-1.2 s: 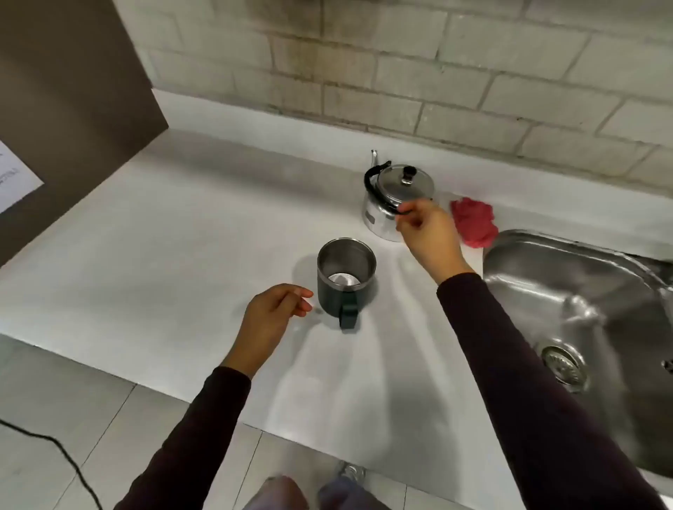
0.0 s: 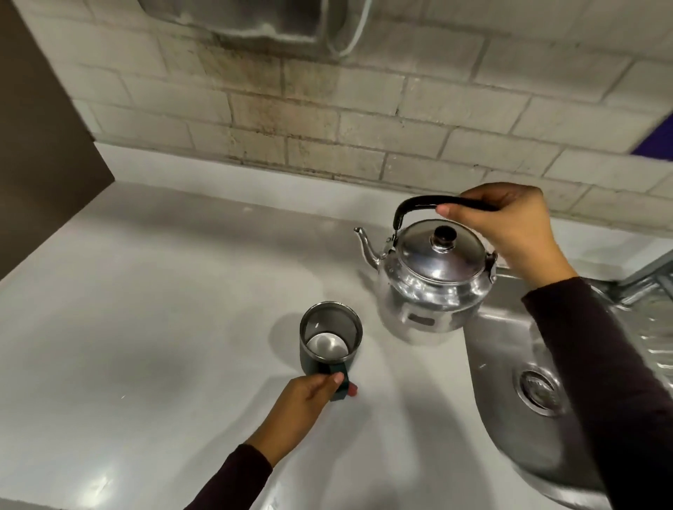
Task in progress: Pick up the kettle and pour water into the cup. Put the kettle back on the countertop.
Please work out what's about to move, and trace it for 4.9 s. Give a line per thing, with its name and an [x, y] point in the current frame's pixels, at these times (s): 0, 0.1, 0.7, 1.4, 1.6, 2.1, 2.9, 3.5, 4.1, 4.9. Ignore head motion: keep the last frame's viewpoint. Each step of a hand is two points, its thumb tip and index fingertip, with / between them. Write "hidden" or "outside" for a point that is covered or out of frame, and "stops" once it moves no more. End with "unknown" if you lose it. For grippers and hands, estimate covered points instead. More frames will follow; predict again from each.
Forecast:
silver kettle with black handle: [435, 276] [447, 301] [475, 380] [472, 370] [474, 368] [475, 366] [469, 363] [479, 401] [426, 303] [358, 249]
left hand: [342, 374]/[357, 392] [343, 373]/[357, 394] [342, 371]/[359, 396] [342, 370]/[359, 393] [341, 371]/[359, 393] [342, 371]/[359, 393] [343, 370]/[360, 395] [339, 372]/[319, 403] [289, 287]/[299, 324] [265, 268]/[279, 296]
right hand: [435, 206]/[449, 205] [442, 236]/[449, 219] [399, 312]/[399, 289] [377, 305]/[380, 284] [373, 304]/[375, 280] [370, 304]/[373, 280] [360, 302]/[365, 279] [452, 334]/[461, 312] [449, 238]/[466, 268] [362, 237]/[358, 217]

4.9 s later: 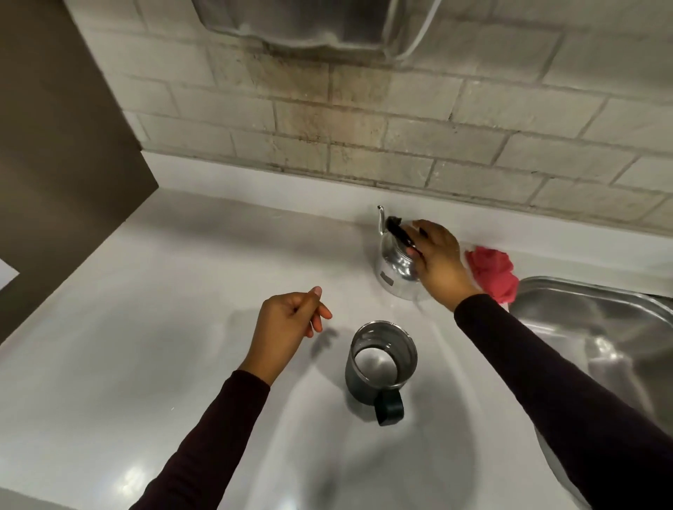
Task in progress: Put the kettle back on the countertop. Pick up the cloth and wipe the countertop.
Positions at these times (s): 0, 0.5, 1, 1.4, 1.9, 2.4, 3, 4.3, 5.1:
silver kettle with black handle: [402, 261] [415, 257] stops
dark green steel mug: [381, 365] [381, 365] [381, 365] [381, 365] [381, 365] [383, 365] [450, 358] [384, 357] [358, 368]
red cloth: [492, 273] [492, 273] [511, 265] [487, 267] [470, 424] [337, 454] [354, 350] [432, 469] [442, 409]
left hand: [315, 286]/[329, 316] [457, 279]/[468, 310] [532, 292]/[533, 291] [507, 286]/[507, 271] [472, 471]/[485, 448] [340, 471]/[351, 440] [346, 351]/[343, 331] [437, 484]/[435, 472] [461, 429]/[466, 403]
right hand: [410, 250]/[405, 229] [467, 288]/[457, 284] [578, 360]/[574, 375] [590, 363]/[586, 375] [485, 374]/[478, 358] [366, 388]/[384, 330] [418, 382]/[458, 330] [357, 394]/[392, 330] [454, 380]/[441, 341]

